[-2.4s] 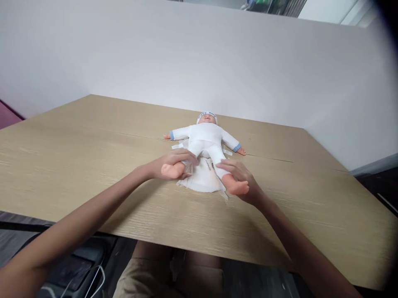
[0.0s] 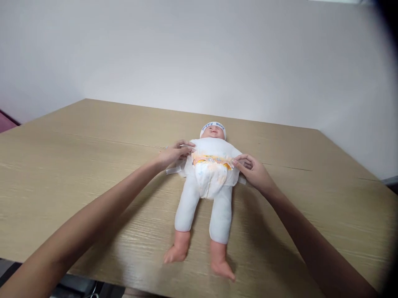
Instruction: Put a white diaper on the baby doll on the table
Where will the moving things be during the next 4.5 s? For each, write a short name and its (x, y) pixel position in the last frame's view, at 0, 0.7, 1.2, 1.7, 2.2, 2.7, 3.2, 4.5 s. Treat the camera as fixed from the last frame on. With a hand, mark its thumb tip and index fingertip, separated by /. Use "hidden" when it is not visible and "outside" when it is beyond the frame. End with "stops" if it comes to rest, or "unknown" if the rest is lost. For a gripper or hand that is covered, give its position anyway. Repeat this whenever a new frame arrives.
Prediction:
white diaper: (211, 175) (212, 182) (212, 185) (210, 188) (210, 178) (206, 181) (207, 183) (210, 180)
left hand: (196, 148)/(194, 148) (235, 173)/(228, 160) (235, 176)/(229, 161) (231, 176)/(227, 157) (202, 159)/(197, 144) (182, 169)/(175, 169) (199, 154)/(189, 165) (203, 209)/(196, 209)
right hand: (233, 161)/(235, 163) (240, 176)/(248, 181) (243, 176)/(249, 185) (221, 161)/(226, 166) (227, 178)/(220, 166) (197, 161)/(211, 162) (197, 161)/(210, 162) (216, 204)/(218, 208)

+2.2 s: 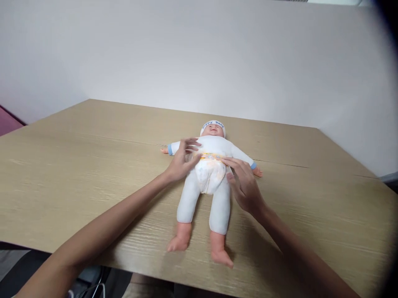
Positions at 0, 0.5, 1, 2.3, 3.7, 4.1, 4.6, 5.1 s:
left hand: (202, 155)/(197, 141) (183, 166)/(176, 166) (199, 151)/(189, 162) (203, 201)/(196, 202) (204, 188)/(196, 179) (204, 187)/(194, 176) (202, 183)/(200, 184) (192, 172)/(189, 170)
right hand: (226, 173)/(219, 162) (197, 158)/(210, 159) (197, 158)/(210, 159) (215, 197)/(216, 201) (213, 193)/(218, 189) (217, 189)/(223, 188) (216, 189)/(221, 193) (229, 182)/(230, 186)

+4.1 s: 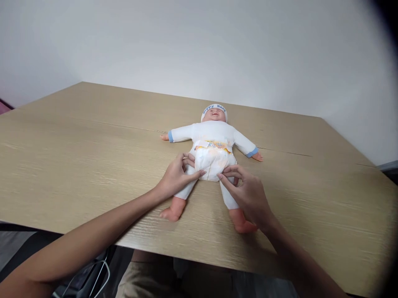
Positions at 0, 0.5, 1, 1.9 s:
baby doll in white outfit: (214, 141) (214, 141) (214, 141) (221, 157)
white diaper: (213, 161) (213, 161) (212, 160) (221, 180)
left hand: (206, 172)/(195, 162) (204, 168)/(201, 170) (194, 157)/(190, 156) (192, 154)/(180, 149)
right hand: (219, 174)/(224, 174) (218, 174)/(222, 178) (232, 167)/(233, 171) (247, 155)/(250, 144)

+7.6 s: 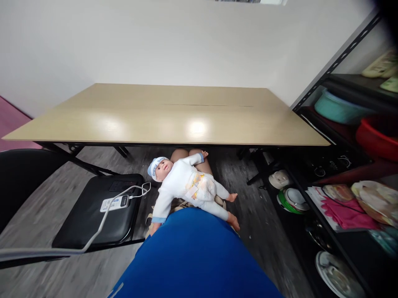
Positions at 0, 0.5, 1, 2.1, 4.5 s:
baby doll in white outfit: (185, 182) (185, 182) (185, 182) (185, 182) (176, 182)
white diaper: (201, 190) (201, 190) (201, 190) (194, 188) (204, 160)

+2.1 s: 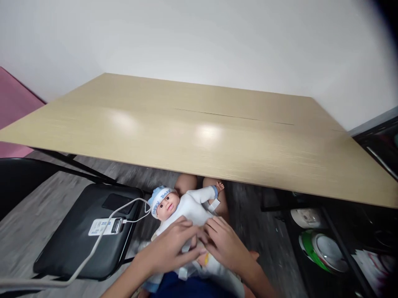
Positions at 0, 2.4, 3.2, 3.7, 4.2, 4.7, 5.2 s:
baby doll in white outfit: (187, 225) (182, 233) (177, 229) (176, 233) (180, 239) (235, 215) (214, 194)
white diaper: (206, 258) (224, 206) stops
left hand: (205, 255)/(205, 246) (225, 258)/(228, 248) (226, 264)/(228, 250) (222, 270)/(230, 264) (204, 265)/(212, 241) (193, 198)/(189, 167) (192, 175)/(191, 155)
right hand: (205, 238)/(203, 240) (223, 212)/(227, 211) (242, 215)/(242, 208) (196, 208)/(189, 197) (195, 230)/(192, 216) unknown

